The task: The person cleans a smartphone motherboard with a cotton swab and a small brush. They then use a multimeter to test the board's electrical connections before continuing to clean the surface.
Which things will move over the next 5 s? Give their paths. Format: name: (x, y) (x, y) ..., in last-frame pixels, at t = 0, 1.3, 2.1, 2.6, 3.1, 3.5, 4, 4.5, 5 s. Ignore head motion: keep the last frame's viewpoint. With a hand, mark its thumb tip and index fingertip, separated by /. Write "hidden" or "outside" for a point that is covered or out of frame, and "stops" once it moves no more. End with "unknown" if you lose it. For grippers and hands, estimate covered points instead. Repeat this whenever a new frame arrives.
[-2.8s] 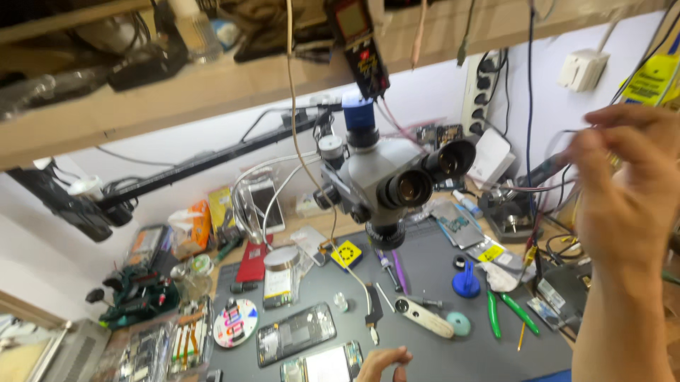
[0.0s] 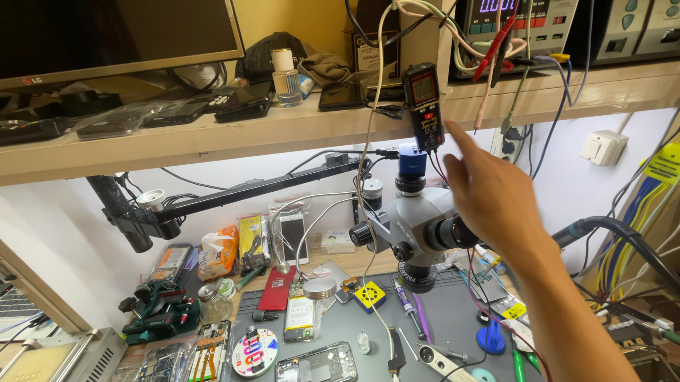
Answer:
red multimeter probe: hidden hidden hidden outside outside outside outside outside (402, 368)
right hand: (454, 167)/(450, 130) (406, 286)/(417, 271) (500, 258)/(491, 251) outside outside outside outside outside (393, 381)/outside

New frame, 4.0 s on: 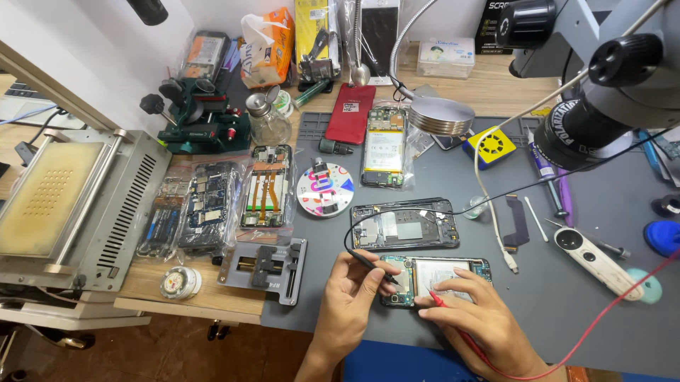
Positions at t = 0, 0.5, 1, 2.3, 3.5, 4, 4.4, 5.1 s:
purple toothbrush: (562, 191) (562, 191) (562, 191) (603, 194) (453, 271) (454, 267) (453, 269) (453, 274)
red multimeter probe: (455, 323) (455, 325) (569, 260) hidden (612, 217) stops
black multimeter probe: (373, 266) (374, 270) (382, 259) hidden (638, 220) stops
left hand: (379, 278)/(377, 272) (383, 281)/(378, 273) (388, 273)/(386, 250) (396, 299)/(395, 284) (415, 318)/(409, 311) (416, 321)/(410, 312) (417, 322)/(410, 313) (411, 325)/(412, 314)
right hand: (444, 326)/(426, 320) (440, 327)/(423, 318) (544, 269)/(513, 270) (615, 224)/(614, 213) (459, 275)/(470, 265) stops

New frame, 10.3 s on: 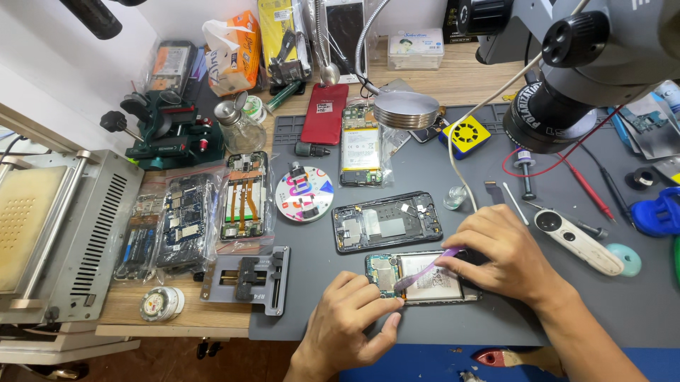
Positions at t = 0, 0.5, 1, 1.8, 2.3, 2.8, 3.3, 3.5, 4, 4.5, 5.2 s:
purple toothbrush: (438, 261) (438, 249) (439, 249) (441, 252) (437, 258) (440, 257) (439, 259) (451, 237) (532, 260) (631, 211) (602, 219)
red multimeter probe: (589, 189) (589, 189) (589, 189) (589, 189) (589, 189) (589, 189) (589, 189) (589, 189) (589, 189) (589, 189) (574, 170)
black multimeter probe: (614, 190) (614, 190) (614, 190) (614, 190) (614, 190) (614, 190) (614, 190) (614, 190) (614, 190) (614, 190) (580, 266)
left hand: (398, 319)/(399, 312) (399, 318)/(399, 311) (398, 319)/(399, 312) (398, 318)/(399, 311) (398, 318)/(399, 311) (398, 318)/(400, 311) (398, 318)/(400, 311) (397, 318)/(398, 311) (408, 312)/(394, 263) (403, 310)/(393, 263) (396, 304)/(389, 264)
right hand: (439, 265)/(451, 253) (442, 254)/(455, 241) (441, 256)/(453, 244) (443, 256)/(456, 244) (439, 262)/(451, 250) (442, 260)/(454, 247) (441, 263)/(452, 249) (455, 244)/(471, 232) (532, 265)/(546, 261) (637, 225)/(644, 225) (583, 197)/(602, 200)

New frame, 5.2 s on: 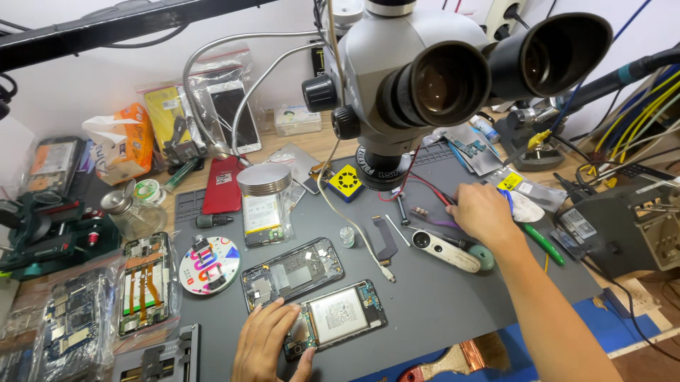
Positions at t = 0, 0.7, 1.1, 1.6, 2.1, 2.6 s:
red multimeter probe: (440, 195) (430, 351) (296, 372) (260, 324) (269, 346) (273, 349)
black multimeter probe: (447, 271) (428, 364) (330, 366) (332, 311) (316, 308) (268, 321)
left hand: (312, 353)/(298, 315) (294, 363)/(297, 349) outside/(295, 370) (267, 333)/(270, 321) (271, 353)/(284, 349) (281, 356)/(287, 348)
right hand: (451, 215)/(464, 215) (439, 358)/(440, 340) (333, 376)/(339, 364) (347, 316)/(340, 309) (322, 313)/(319, 278) (296, 335)/(285, 314)

